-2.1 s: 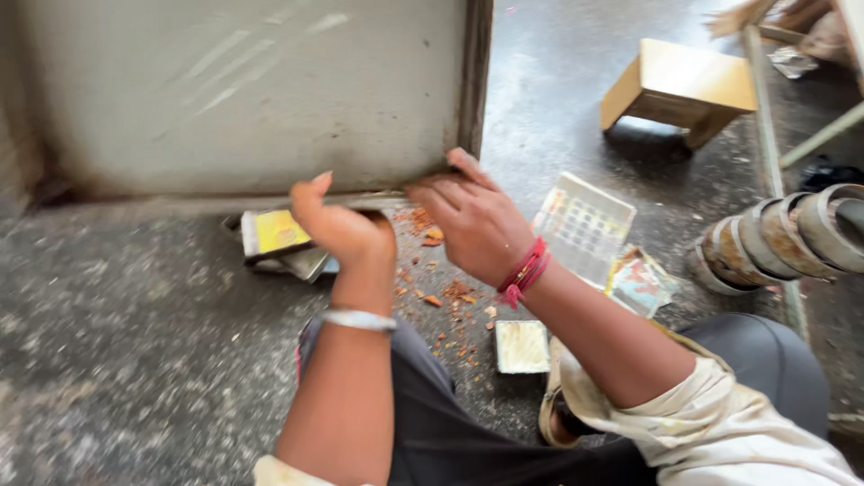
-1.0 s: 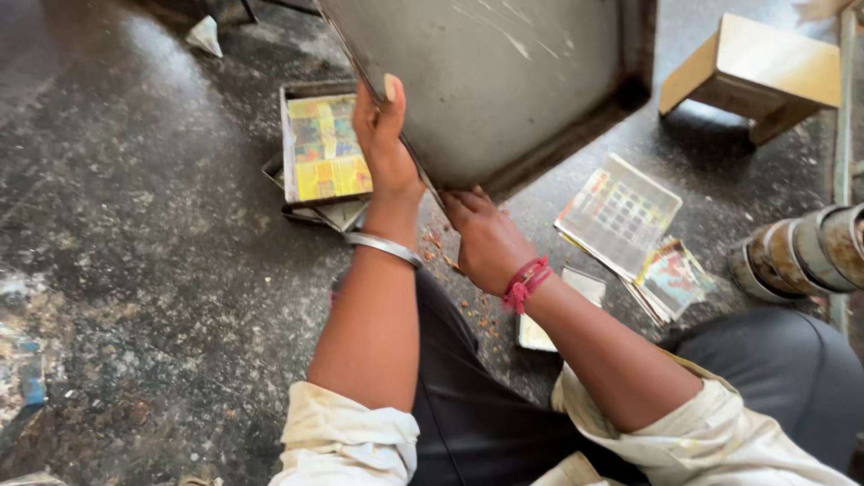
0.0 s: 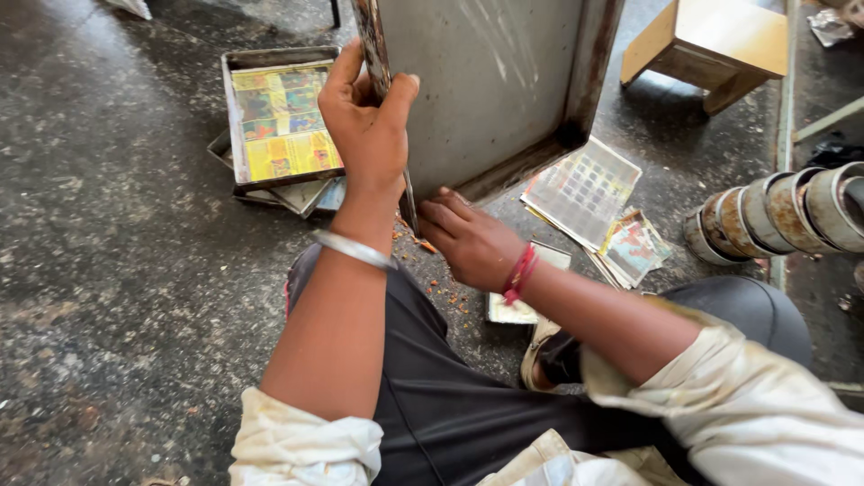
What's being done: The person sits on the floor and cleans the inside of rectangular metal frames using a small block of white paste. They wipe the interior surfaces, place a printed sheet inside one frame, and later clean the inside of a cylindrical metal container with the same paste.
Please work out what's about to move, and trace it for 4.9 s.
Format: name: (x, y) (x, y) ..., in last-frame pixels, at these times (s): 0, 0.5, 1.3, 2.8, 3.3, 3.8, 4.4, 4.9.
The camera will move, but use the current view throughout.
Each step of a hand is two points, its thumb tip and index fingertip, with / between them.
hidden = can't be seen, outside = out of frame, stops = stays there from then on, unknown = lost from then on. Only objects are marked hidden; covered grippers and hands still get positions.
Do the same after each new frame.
large rectangular metal baking tray: (486, 68) (505, 80) outside (556, 31) (364, 33) (464, 36) (490, 65) (481, 68)
left hand: (409, 77)/(387, 38) (434, 86)/(413, 44) (480, 120)/(400, 63) (441, 114)/(421, 29) (360, 111)/(343, 104) (407, 87)/(385, 47) (421, 87)/(411, 60) (420, 89)/(408, 62)
right hand: (444, 241)/(417, 218) (516, 225)/(498, 187) (521, 162)/(511, 142) (590, 160)/(570, 146) (456, 195)/(456, 188) (510, 163)/(505, 154) (498, 220)/(480, 194) (504, 232)/(494, 197)

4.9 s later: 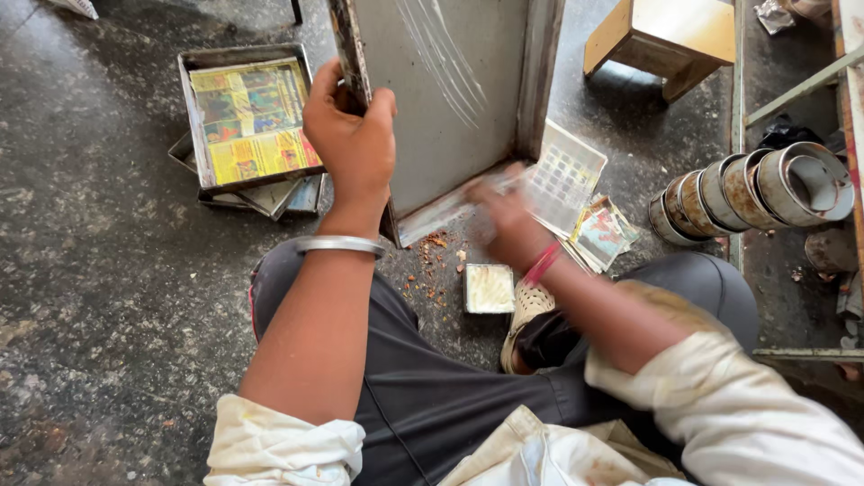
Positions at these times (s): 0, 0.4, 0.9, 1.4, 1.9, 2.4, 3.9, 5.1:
large rectangular metal baking tray: (445, 74) (408, 64) (441, 96) (428, 89) (400, 70) (402, 83) (448, 110) (376, 112)
left hand: (385, 95)/(372, 68) (355, 89)/(338, 63) (380, 101)/(366, 84) (374, 101)/(348, 66) (343, 108)/(295, 54) (329, 106)/(284, 55) (396, 119)/(364, 62) (336, 115)/(292, 54)
right hand: (477, 234)/(465, 200) (553, 196)/(556, 189) (495, 160)/(510, 168) (512, 266)/(498, 247) (500, 189)/(487, 212) (506, 205)/(514, 133) (500, 232)/(467, 188) (585, 198)/(588, 191)

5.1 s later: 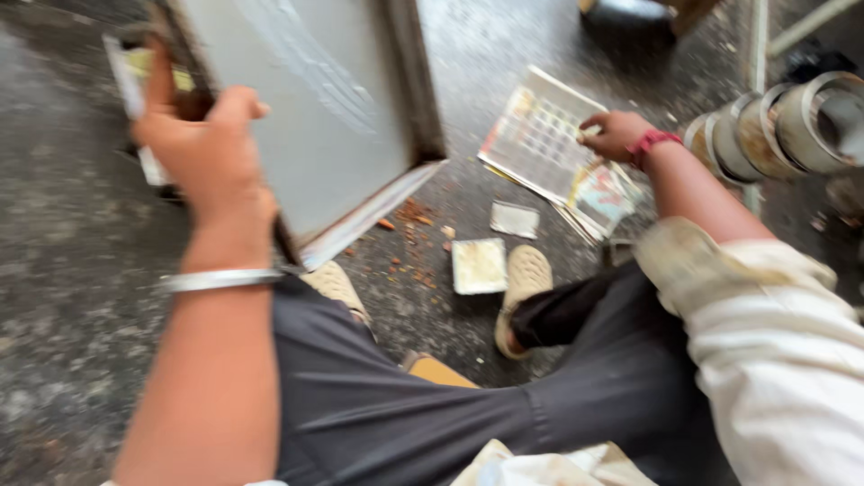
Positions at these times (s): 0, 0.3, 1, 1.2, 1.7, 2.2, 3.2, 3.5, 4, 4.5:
large rectangular metal baking tray: (304, 81) (361, 93) (380, 92) (383, 83) (394, 46) (436, 129) (320, 179) (290, 176) (279, 166) (278, 165)
newspaper sheet with vehicle picture grid: (543, 135) (543, 135) outside outside outside outside (248, 54) (186, 104) (211, 127) (200, 135)
left hand: (250, 93)/(176, 19) (317, 108)/(287, 54) (337, 135)/(307, 93) (338, 131)/(308, 84) (359, 114)/(326, 59) (369, 139)/(348, 93) (330, 198)/(299, 159) (313, 198)/(271, 152) (290, 173)/(251, 148) (281, 167)/(241, 145)
right hand: (582, 142)/(586, 132) (532, 179)/(533, 169) (514, 170)/(517, 155) (509, 161)/(518, 147) (515, 69)/(535, 60) (521, 35)/(512, 23) (434, 183)/(402, 172) (437, 195)/(401, 184) (437, 205)/(408, 199) (437, 214)/(408, 208)

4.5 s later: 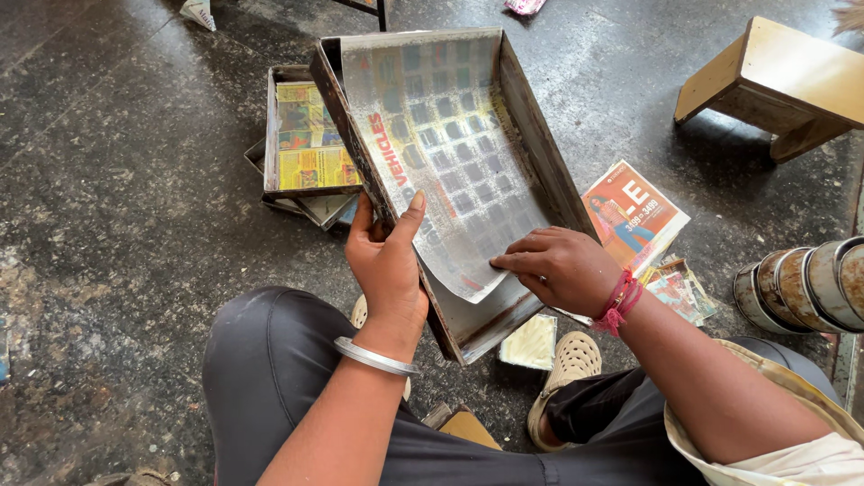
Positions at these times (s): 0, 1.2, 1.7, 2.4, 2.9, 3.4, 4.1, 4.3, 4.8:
large rectangular metal baking tray: (452, 193) (444, 183) (486, 183) (389, 153) (303, 121) (335, 131) stops
newspaper sheet with vehicle picture grid: (445, 159) (437, 179) (479, 186) (391, 160) (309, 129) (336, 136) stops
left hand: (418, 199)/(390, 176) (409, 194)/(381, 170) (438, 165)/(386, 158) (494, 162)/(476, 115) (436, 129)/(406, 81) (482, 165)/(467, 146) (307, 267)/(278, 242) (340, 276)/(290, 238) (544, 262)/(512, 226)
right hand: (518, 274)/(495, 262) (515, 280)/(506, 262) (590, 194)/(591, 213) (479, 213)/(493, 228) (355, 214)/(373, 208) (578, 286)/(578, 266) (596, 271)/(581, 232) (615, 257)/(605, 218) (660, 256)/(658, 227)

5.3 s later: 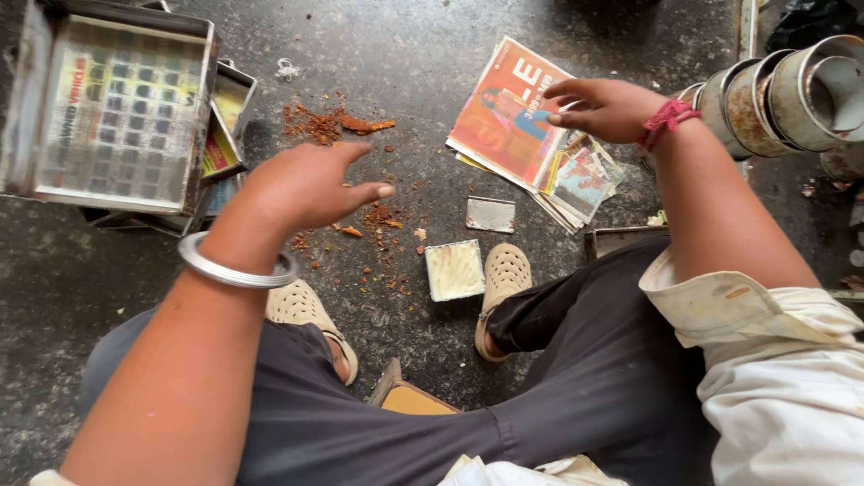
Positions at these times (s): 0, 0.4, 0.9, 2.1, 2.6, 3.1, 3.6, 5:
small rusty metal baking tray: (624, 242) (624, 242) (624, 242) (721, 208) (498, 126) (278, 185) (276, 183) (295, 192)
small flat metal scraper: (490, 215) (490, 215) (490, 215) (490, 215) (490, 215) (490, 215) (490, 215) (350, 160)
left hand: (384, 194)/(359, 144) (386, 204)/(365, 151) (462, 229)/(466, 164) (499, 214)/(502, 158) (435, 137)/(404, 98) (284, 191)/(238, 180) (247, 182)/(195, 170) (251, 154)/(204, 100)
right hand: (549, 120)/(546, 95) (538, 124)/(530, 101) (663, 155)/(661, 124) (748, 204)/(752, 206) (540, 91)/(548, 89) (281, 241)/(279, 195) (443, 186)/(453, 180) (348, 170)/(351, 157)

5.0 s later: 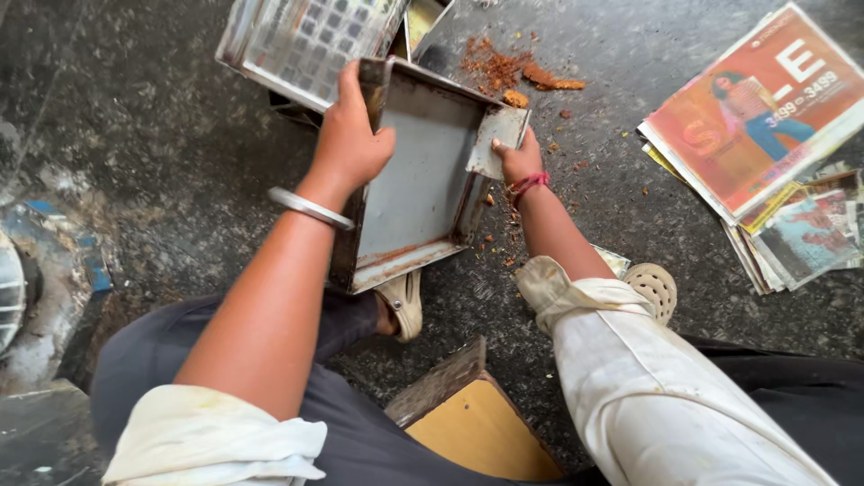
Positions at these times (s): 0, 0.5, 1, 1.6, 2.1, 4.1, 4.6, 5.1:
small rusty metal baking tray: (416, 175) (423, 174) (426, 153) (441, 146) (431, 145) hidden (442, 165) (449, 156)
small flat metal scraper: (495, 140) (451, 160) (490, 166) (464, 138) (473, 146) (452, 206) (478, 133) hidden
left hand: (380, 126)/(345, 56) (419, 142)/(397, 47) (411, 157)/(395, 77) (437, 164)/(421, 81) (423, 165)/(408, 79) unknown
right hand: (493, 142)/(504, 127) (463, 155)/(481, 146) (493, 160)/(513, 149) (466, 124)/(478, 118) (475, 128)/(484, 120) (475, 210)/(454, 193) (483, 143)/(474, 124) (482, 140)/(478, 120)

